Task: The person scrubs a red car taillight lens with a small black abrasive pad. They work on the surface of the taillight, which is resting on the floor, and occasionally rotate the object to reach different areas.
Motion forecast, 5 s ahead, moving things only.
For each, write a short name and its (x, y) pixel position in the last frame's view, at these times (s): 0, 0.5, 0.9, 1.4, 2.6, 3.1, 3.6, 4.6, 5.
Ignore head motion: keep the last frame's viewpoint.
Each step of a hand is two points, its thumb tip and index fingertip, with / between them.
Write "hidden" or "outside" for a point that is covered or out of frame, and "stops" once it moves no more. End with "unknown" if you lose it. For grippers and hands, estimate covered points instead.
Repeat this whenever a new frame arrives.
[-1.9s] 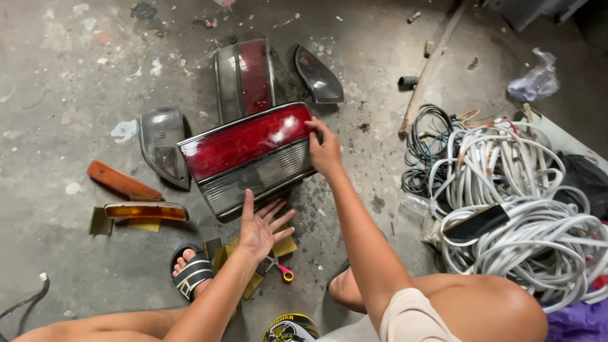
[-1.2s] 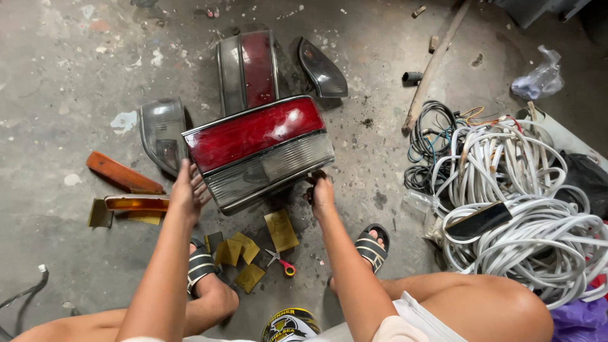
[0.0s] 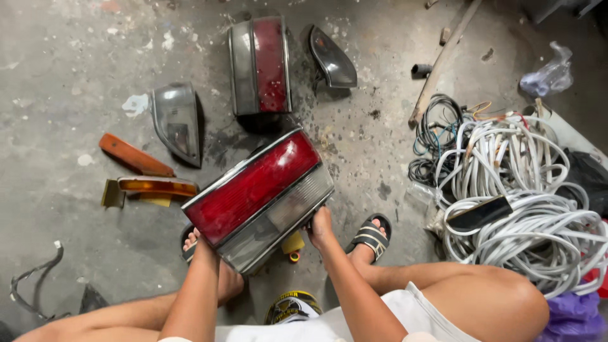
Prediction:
red and clear car taillight: (259, 199) (259, 208) (261, 203) (256, 203) (260, 207) (260, 211) (261, 210) (257, 213) (263, 212)
small black abrasive pad: (309, 227) (337, 212) (344, 166) hidden hidden hidden hidden (322, 159) (321, 156)
left hand: (186, 168)/(213, 171) (182, 170)/(179, 163) (297, 215)/(277, 171) (301, 212)/(280, 165) (303, 212)/(284, 160) (304, 215)/(262, 156) (304, 213)/(265, 155) (301, 208)/(262, 159) (230, 204)/(212, 199)
right hand: (308, 204)/(303, 204) (336, 200)/(338, 202) (338, 167)/(334, 158) (298, 150)/(293, 137) (302, 148)/(297, 139) (291, 160)/(280, 148) (303, 157)/(292, 148) (328, 154)/(323, 153) (326, 154)/(320, 152)

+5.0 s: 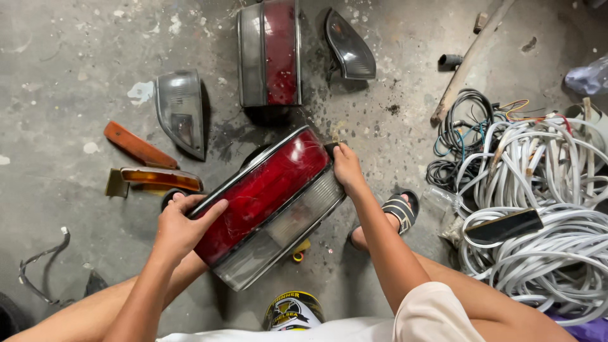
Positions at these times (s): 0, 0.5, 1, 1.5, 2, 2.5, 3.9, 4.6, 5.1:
red and clear car taillight: (266, 206) (258, 207) (250, 212) (249, 208) (253, 204) (250, 208) (244, 207) stops
small black abrasive pad: (332, 149) (330, 151) (323, 154) hidden hidden hidden hidden (298, 146) (295, 149)
left hand: (227, 202)/(210, 194) (213, 204)/(200, 195) (296, 222)/(278, 170) (299, 225)/(280, 168) (302, 222)/(281, 167) (301, 222)/(281, 164) (303, 227)/(260, 162) (304, 224)/(262, 162) (305, 221)/(263, 161)
right hand: (336, 147)/(330, 145) (336, 151)/(328, 151) (323, 157)/(318, 145) (303, 157)/(292, 147) (311, 150)/(300, 142) (313, 151)/(302, 140) (298, 156)/(283, 153) (308, 151)/(290, 144) (304, 153)/(289, 146)

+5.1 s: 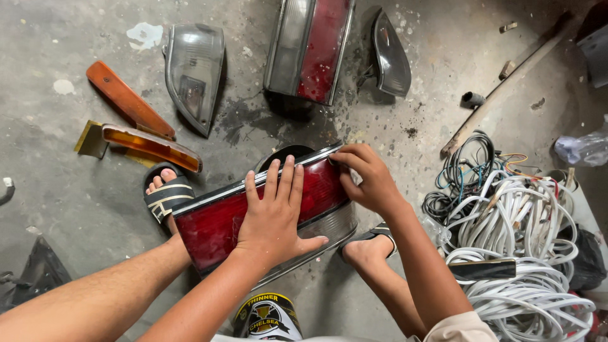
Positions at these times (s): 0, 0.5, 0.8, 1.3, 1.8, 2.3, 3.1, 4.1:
right hand: (344, 168)/(332, 158) (338, 164)/(328, 156) (340, 165)/(326, 157) (340, 162)/(326, 154) (338, 157)/(322, 157) (334, 160)/(327, 158) (332, 155)/(328, 157) (336, 157)/(335, 156)

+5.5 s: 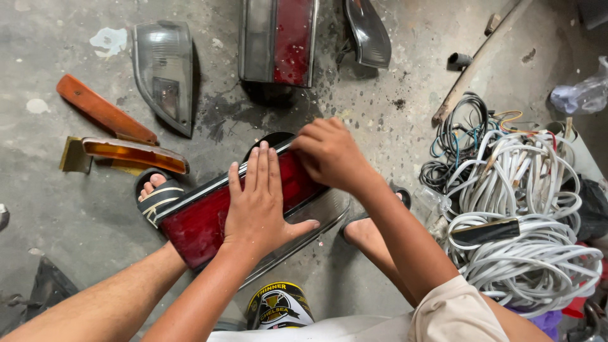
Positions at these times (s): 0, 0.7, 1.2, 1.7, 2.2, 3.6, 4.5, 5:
red and clear car taillight: (253, 211) (249, 218) (243, 223) (245, 222) (243, 223) (246, 219) (267, 204) (268, 202)
left hand: (319, 228)/(273, 152) (257, 246)/(175, 194) (260, 245)/(179, 194) (263, 243)/(180, 192) (262, 243)/(178, 193) (264, 237)/(178, 188) (302, 216)/(275, 154) (312, 216)/(282, 150)
right hand: (299, 153)/(299, 152) (295, 147)/(290, 149) (281, 154)/(277, 157) (268, 161)/(264, 164) (246, 170)/(245, 172) (279, 156)/(275, 159) (314, 170)/(315, 144) (335, 151)/(323, 135)

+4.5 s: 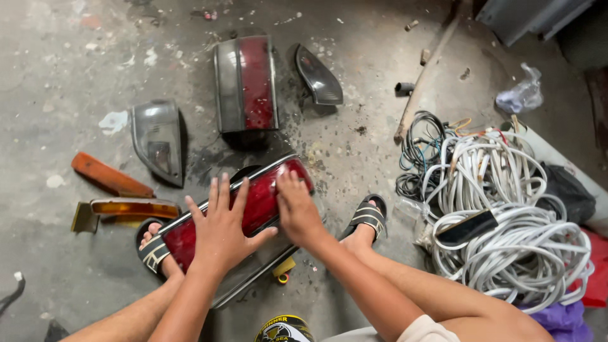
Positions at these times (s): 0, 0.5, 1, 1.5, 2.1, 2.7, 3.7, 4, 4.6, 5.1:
red and clear car taillight: (241, 228) (241, 225) (243, 224) (240, 230) (252, 215) (253, 207) (260, 205) (250, 213) stops
left hand: (273, 233)/(240, 184) (282, 232)/(248, 180) (283, 231)/(249, 181) (284, 231)/(248, 181) (285, 225)/(252, 176) (278, 230)/(244, 179) (278, 228)/(249, 175) (279, 232)/(247, 179) (279, 227)/(251, 176) (280, 229)/(247, 179)
right hand: (280, 194)/(277, 173) (292, 174)/(282, 164) (298, 171)/(289, 162) (295, 165)/(290, 168) (274, 161)/(300, 151) (291, 147)/(301, 161) (292, 146)/(302, 160) (297, 149)/(299, 164) (268, 173)/(298, 161) (280, 159)/(306, 159)

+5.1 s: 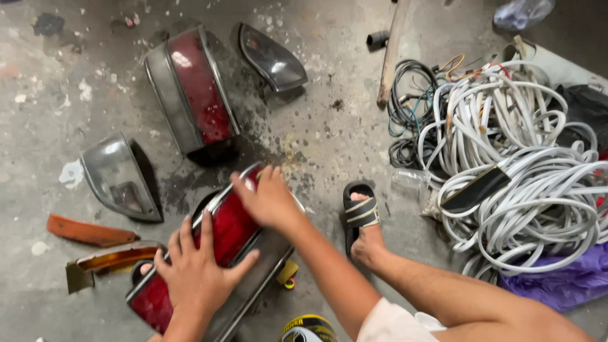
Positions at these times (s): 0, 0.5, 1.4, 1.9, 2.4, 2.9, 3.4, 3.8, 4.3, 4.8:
red and clear car taillight: (217, 255) (216, 251) (218, 248) (218, 254) (214, 262) (215, 258) (217, 260) (222, 260) (210, 269) (210, 269)
small black abrasive pad: hidden hidden hidden (241, 191) (240, 195) (239, 200) (236, 205) (224, 216) (212, 243) (214, 245)
left hand: (255, 257)/(203, 213) (254, 257)/(204, 213) (257, 253)/(203, 212) (256, 250)/(204, 210) (234, 244)/(200, 209) (258, 250)/(191, 213) (243, 250)/(192, 213) (243, 250)/(189, 214) (234, 291)/(183, 236) (236, 293)/(184, 235)
right hand: (229, 184)/(268, 167) (233, 183)/(270, 168) (251, 168)/(263, 176) (218, 211)/(246, 175) (200, 244)/(229, 191) (226, 222)/(231, 191) (226, 227)/(224, 203) (225, 226)/(230, 190) (217, 266)/(214, 228) (218, 274)/(218, 219)

